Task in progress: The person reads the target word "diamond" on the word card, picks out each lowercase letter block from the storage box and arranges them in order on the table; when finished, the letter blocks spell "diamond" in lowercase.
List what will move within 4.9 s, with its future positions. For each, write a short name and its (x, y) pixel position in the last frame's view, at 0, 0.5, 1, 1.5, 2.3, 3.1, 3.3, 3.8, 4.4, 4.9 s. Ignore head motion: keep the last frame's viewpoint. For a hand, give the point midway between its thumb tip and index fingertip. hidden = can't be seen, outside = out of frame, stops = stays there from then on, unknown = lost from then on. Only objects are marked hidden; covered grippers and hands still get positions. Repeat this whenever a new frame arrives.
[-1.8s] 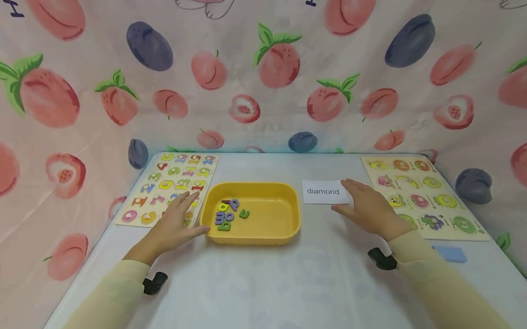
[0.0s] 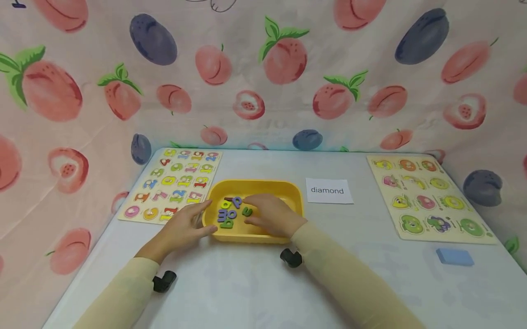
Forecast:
green letter d block: (226, 225) (226, 225) (226, 225) (224, 225) (237, 220) (240, 221) (241, 221) (241, 218) stops
right hand: (245, 211) (232, 214) (228, 219) (226, 223) (236, 218) (236, 224) (236, 226) (235, 221) (240, 215) (245, 214)

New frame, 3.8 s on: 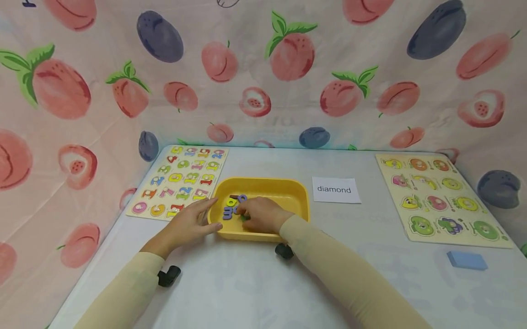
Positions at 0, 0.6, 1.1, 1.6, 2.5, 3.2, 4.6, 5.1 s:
green letter d block: (246, 217) (247, 214) (249, 214) (255, 204) (304, 196) (319, 199) (321, 205) (320, 204)
right hand: (241, 220) (245, 213) (250, 212) (257, 203) (307, 195) (322, 199) stops

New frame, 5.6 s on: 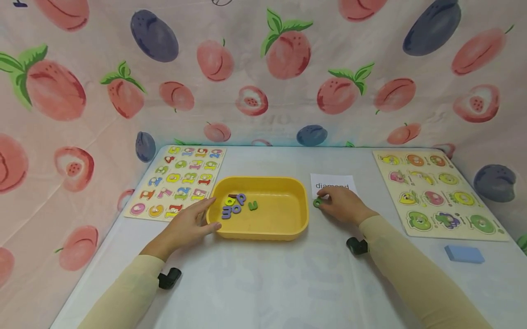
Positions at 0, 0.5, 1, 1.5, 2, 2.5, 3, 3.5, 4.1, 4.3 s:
right hand: (319, 201) (318, 201) (315, 190) (281, 188) (249, 196) (239, 204) (238, 205) stops

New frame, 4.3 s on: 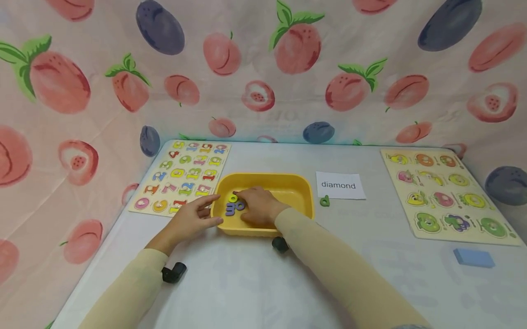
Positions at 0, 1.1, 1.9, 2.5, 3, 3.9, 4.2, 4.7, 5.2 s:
dark red letter i block: (236, 193) (241, 198) (250, 207) (249, 205) (250, 204) (254, 203) (263, 201) (302, 194) (331, 195)
right hand: (240, 205) (245, 206) (248, 211) (246, 208) (247, 207) (253, 205) (263, 203) (301, 196) (330, 195)

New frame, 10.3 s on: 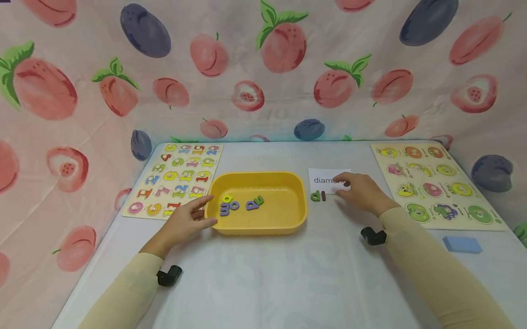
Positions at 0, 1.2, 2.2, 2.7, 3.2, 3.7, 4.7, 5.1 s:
right hand: (335, 186) (319, 177) (277, 190) (254, 197) (235, 203) (230, 204) (230, 206) (236, 205)

